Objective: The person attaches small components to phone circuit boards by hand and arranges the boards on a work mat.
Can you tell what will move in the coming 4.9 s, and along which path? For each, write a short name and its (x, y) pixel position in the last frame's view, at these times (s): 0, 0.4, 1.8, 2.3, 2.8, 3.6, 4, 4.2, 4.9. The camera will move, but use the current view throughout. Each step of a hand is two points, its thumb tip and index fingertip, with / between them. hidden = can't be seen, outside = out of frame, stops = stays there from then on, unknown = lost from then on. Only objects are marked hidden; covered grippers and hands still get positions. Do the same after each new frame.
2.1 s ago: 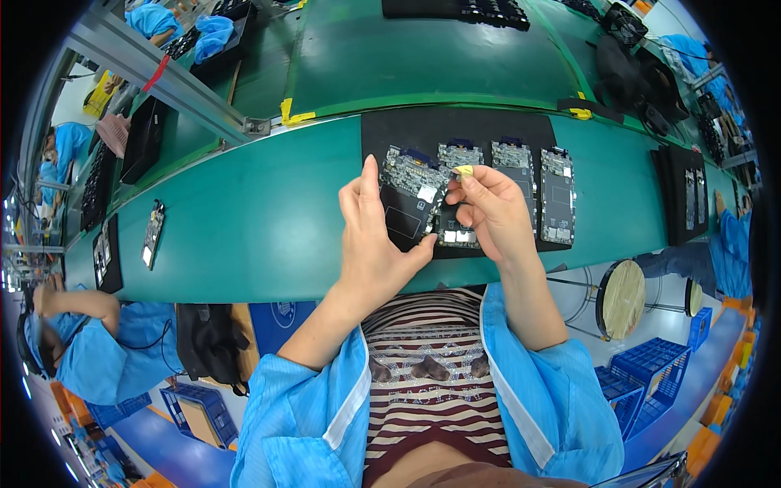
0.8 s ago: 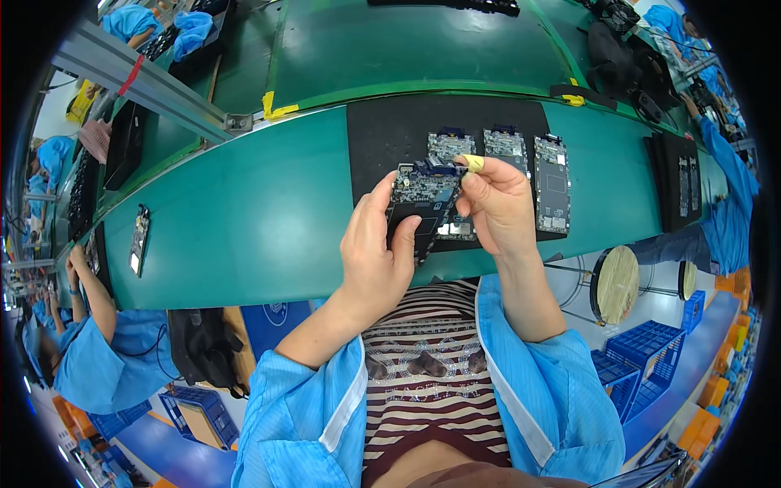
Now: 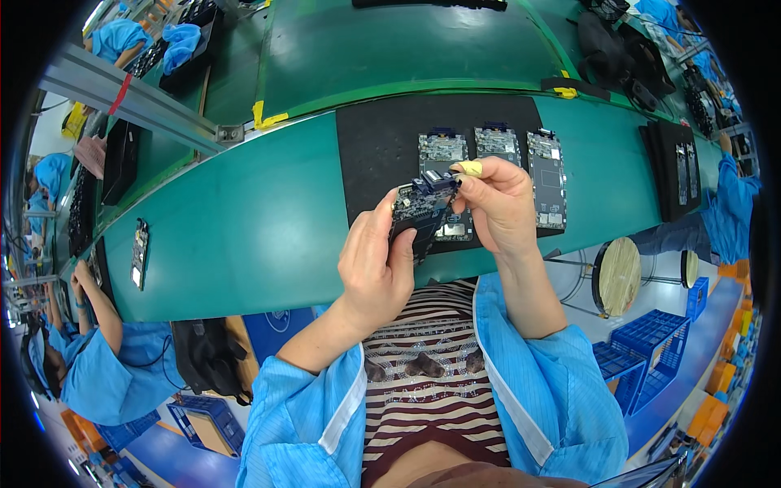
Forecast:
phone circuit board: (421, 213) (412, 220) (411, 218) (414, 217) (414, 218) (411, 222) (405, 222) stops
left hand: (407, 228)/(395, 190) (404, 225)/(390, 188) (401, 226)/(388, 190) (403, 227)/(388, 193) (402, 227)/(390, 194) (404, 230)/(386, 194) (398, 222)/(379, 182) (400, 222)/(380, 182) (399, 226)/(379, 191)
right hand: (463, 180)/(458, 166) (462, 182)/(453, 166) (468, 185)/(461, 165) (464, 185)/(459, 166) (462, 186)/(458, 168) (458, 184)/(457, 169) (449, 173)/(440, 157) (452, 174)/(443, 157) (451, 181)/(447, 162)

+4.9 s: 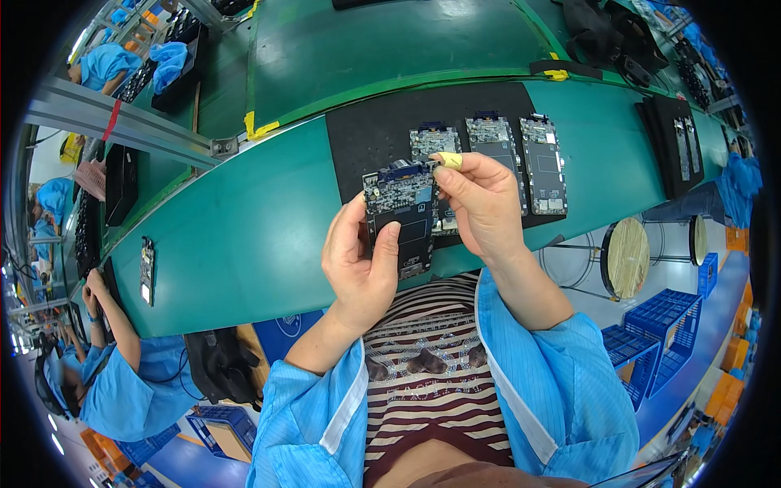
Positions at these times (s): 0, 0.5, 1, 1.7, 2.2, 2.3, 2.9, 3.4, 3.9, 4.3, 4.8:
phone circuit board: (399, 220) (398, 221) (394, 220) (395, 221) (397, 218) (399, 218) (397, 220) (378, 219) (369, 191) (358, 197) (397, 187)
phone circuit board: (543, 165) (543, 165) (543, 165) (543, 165) (543, 165) (543, 165) (543, 165) (543, 165) (543, 165) (535, 163) (540, 145)
left hand: (395, 225)/(372, 192) (394, 225)/(370, 194) (393, 227)/(371, 197) (391, 224)/(368, 189) (390, 226)/(371, 202) (392, 228)/(374, 206) (389, 221)/(368, 187) (386, 219)/(364, 188) (363, 186)/(343, 155) (364, 211)/(331, 177) (345, 210)/(347, 173)
right hand: (442, 175)/(437, 156) (441, 176)/(436, 159) (435, 172)/(432, 158) (434, 172)/(430, 157) (432, 171)/(429, 158) (433, 172)/(429, 160) (433, 162)/(423, 153) (418, 160)/(421, 156) (561, 148)/(575, 133) (545, 163)/(549, 150) (561, 148)/(575, 137)

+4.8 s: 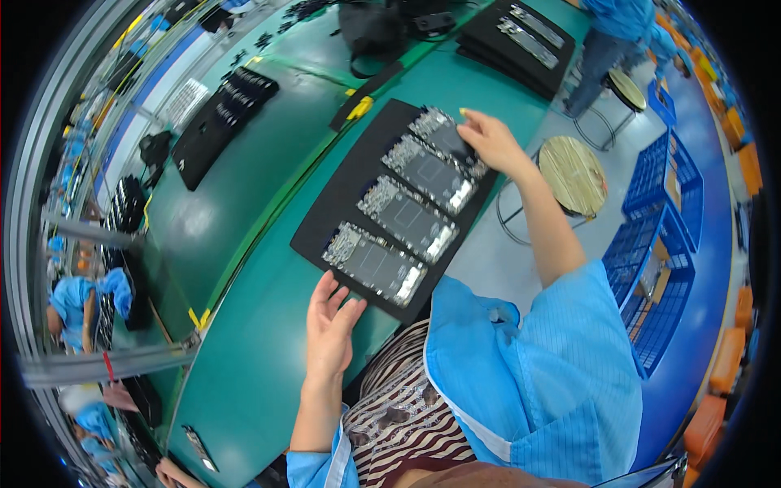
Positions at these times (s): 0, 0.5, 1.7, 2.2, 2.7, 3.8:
phone circuit board: (375, 264) (398, 204) (464, 141) (464, 141) (482, 120) (416, 164)
phone circuit board: (409, 218) (389, 230) (506, 105) stops
phone circuit board: (430, 173) (417, 188) (515, 87) stops
phone circuit board: (448, 142) (444, 163) hidden (524, 75) stops
black foam mat: (393, 207) (378, 222) (483, 114) stops
black foam mat: (521, 43) (498, 76) (454, 72) (386, 227) (377, 241) (377, 241)
phone circuit board: (527, 43) (504, 82) (454, 77) (361, 251) (360, 270) (347, 259)
phone circuit board: (537, 26) (521, 56) (477, 47) (400, 179) (390, 205) (390, 205)
left hand: (354, 298)/(333, 272) (357, 287)/(340, 256) (393, 202)/(388, 189) (318, 294)/(298, 268) (313, 289)/(269, 281) (370, 265)/(292, 261)
right hand: (462, 130)/(465, 114) (560, 113)/(560, 112) (513, 99)/(504, 100) (478, 226)/(464, 221) (497, 139)/(498, 108) (393, 210)/(381, 201)

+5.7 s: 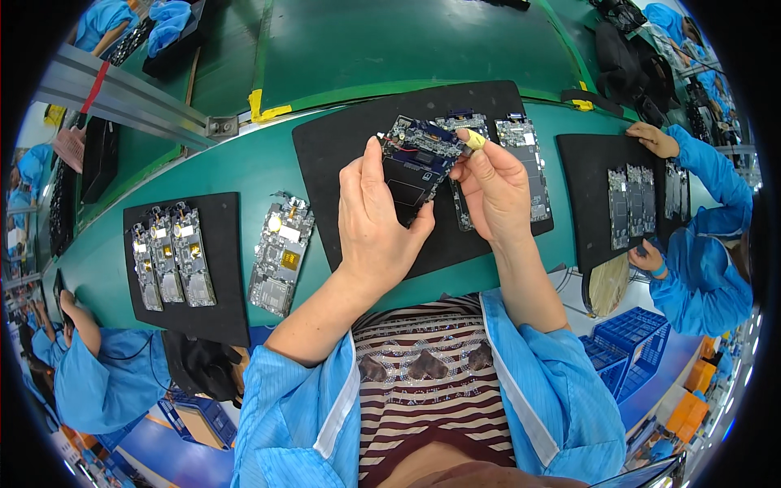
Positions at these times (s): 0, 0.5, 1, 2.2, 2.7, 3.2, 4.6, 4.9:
phone circuit board: (419, 165) (418, 164) (417, 164) (419, 167) (419, 168) (419, 167) (440, 143) (434, 169)
left hand: (418, 203)/(373, 139) (417, 201)/(373, 138) (417, 202)/(375, 139) (416, 201)/(377, 144) (415, 200)/(379, 144) (416, 203)/(380, 144) (427, 179)/(380, 132) (429, 177)/(386, 129)
right hand: (477, 156)/(466, 132) (470, 156)/(464, 134) (467, 158)/(464, 137) (468, 154)/(466, 137) (466, 151)/(464, 137) (465, 149)/(459, 133) (480, 102)/(476, 98) (475, 106)/(471, 100)

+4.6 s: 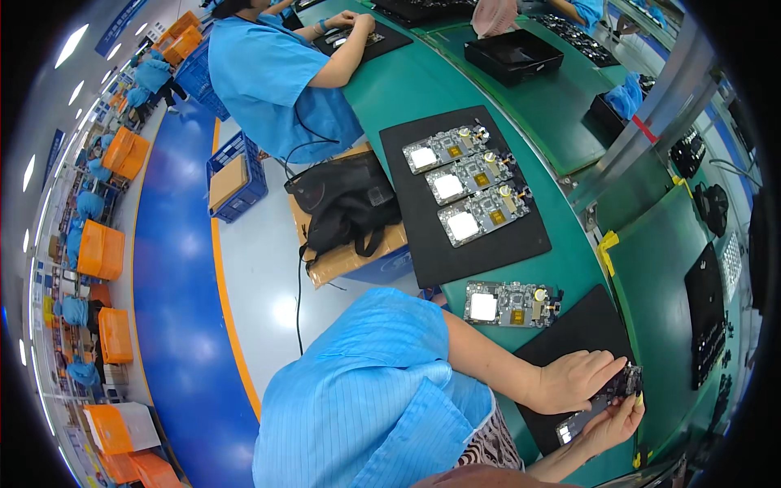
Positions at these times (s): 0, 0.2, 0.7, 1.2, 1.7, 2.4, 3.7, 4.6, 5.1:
phone circuit board: (610, 390) (590, 392) (571, 407) (566, 390) stops
left hand: (593, 395)/(621, 360) (595, 395)/(618, 358) (580, 415)/(598, 398) (573, 392)/(594, 385) (576, 389)/(598, 380) (574, 393)/(596, 384) stops
right hand: (633, 399)/(634, 396) (628, 397)/(631, 392) (608, 401)/(612, 397) (604, 391)/(608, 381) stops

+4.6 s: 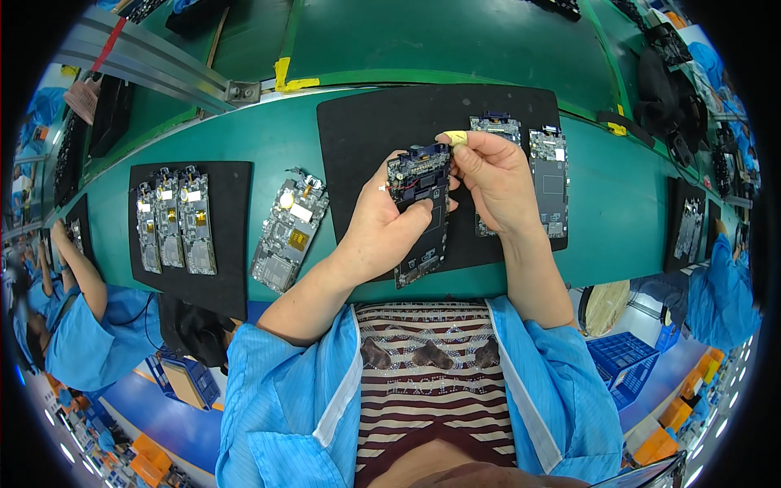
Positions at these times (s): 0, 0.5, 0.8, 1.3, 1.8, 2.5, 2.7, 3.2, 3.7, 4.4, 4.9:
phone circuit board: (421, 213) (423, 214) (427, 217) (449, 169) (458, 174) (429, 222) (428, 222) (428, 219) (431, 219) stops
left hand: (430, 201)/(440, 167) (433, 204)/(442, 172) (437, 210)/(446, 179) (449, 194)/(446, 165) (454, 197)/(454, 174) (439, 206)/(448, 167) unknown
right hand: (458, 148)/(440, 137) (458, 148)/(445, 138) (462, 155)/(449, 144) (472, 152)/(452, 136) (482, 150)/(469, 108) (461, 150)/(449, 139) (461, 151)/(449, 139) (465, 148)/(449, 137) (463, 150)/(452, 141) (459, 153)/(456, 140) (460, 153)/(461, 146)

